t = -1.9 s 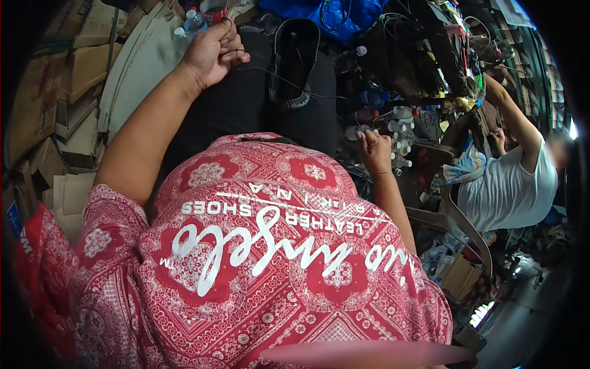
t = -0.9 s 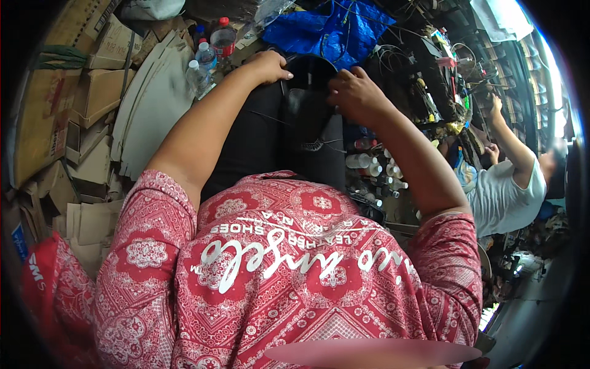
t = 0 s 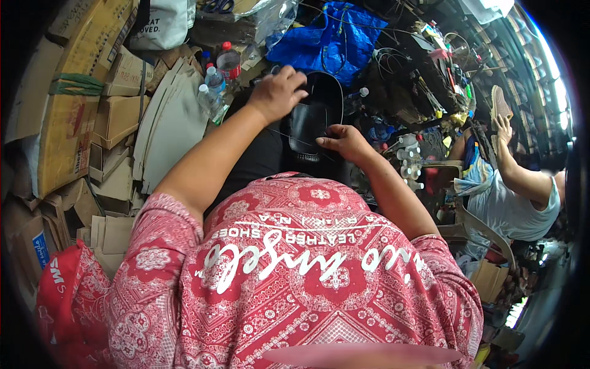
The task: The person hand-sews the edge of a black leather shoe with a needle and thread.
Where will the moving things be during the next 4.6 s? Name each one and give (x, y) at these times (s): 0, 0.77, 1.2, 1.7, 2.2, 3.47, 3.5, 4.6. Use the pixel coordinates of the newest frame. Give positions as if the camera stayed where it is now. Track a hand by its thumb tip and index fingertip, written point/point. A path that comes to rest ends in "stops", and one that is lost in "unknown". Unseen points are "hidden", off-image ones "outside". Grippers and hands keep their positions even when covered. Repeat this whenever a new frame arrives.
black leather shoe: (314, 116) (310, 107) (303, 105) (304, 110) stops
left hand: (302, 97)/(302, 83) (282, 122)/(281, 91) (313, 123)/(318, 109) (317, 131)/(318, 121) (306, 132)/(317, 122) (308, 134)/(320, 122) (308, 134)/(320, 122) (290, 130)/(301, 128)
right hand: (316, 141)/(325, 133) (316, 129)/(326, 128) (315, 133)/(325, 122) (323, 151)/(330, 151) (337, 149)/(330, 140) (329, 145)/(324, 139) (327, 145)/(323, 139) (332, 138)/(322, 134)

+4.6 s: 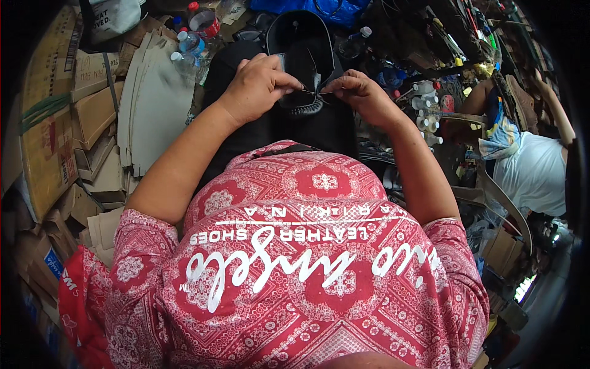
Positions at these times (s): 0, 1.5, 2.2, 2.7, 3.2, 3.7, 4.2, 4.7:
dark sewing thread with needles: (314, 92) (317, 90) (318, 92) (320, 88) (312, 78) (305, 87) (310, 89) (311, 89)
left hand: (285, 89)/(298, 85) (288, 87)/(288, 83) (303, 90)/(303, 87) (301, 90)/(303, 88) (288, 92)/(298, 89) (195, 86)/(195, 82) (219, 105)/(219, 98) (250, 82)/(258, 64)
right hand: (338, 94)/(326, 90) (336, 93)/(338, 92) (348, 117)/(352, 110) (363, 68)/(363, 61) (332, 93)/(325, 87) (393, 71)/(390, 75) (365, 105)/(361, 102) (371, 100)/(367, 91)

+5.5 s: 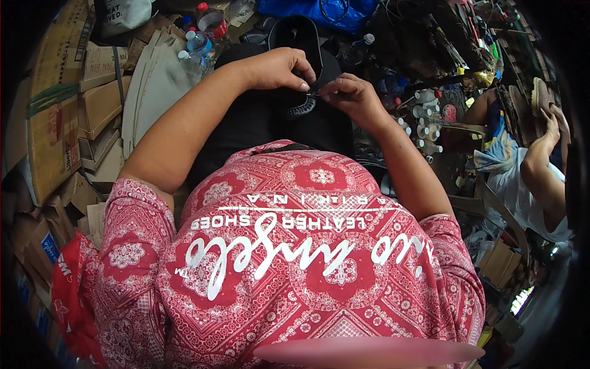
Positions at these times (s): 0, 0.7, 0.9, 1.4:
dark sewing thread with needles: (315, 93) (312, 91) (309, 86) (299, 89)
left hand: (304, 91)/(309, 81) (298, 95)/(316, 90) (300, 89)/(311, 78) (223, 75)/(226, 66)
right hand: (327, 100)/(321, 93) (331, 99)/(319, 94) (321, 97)/(315, 91) (437, 88)/(420, 73)

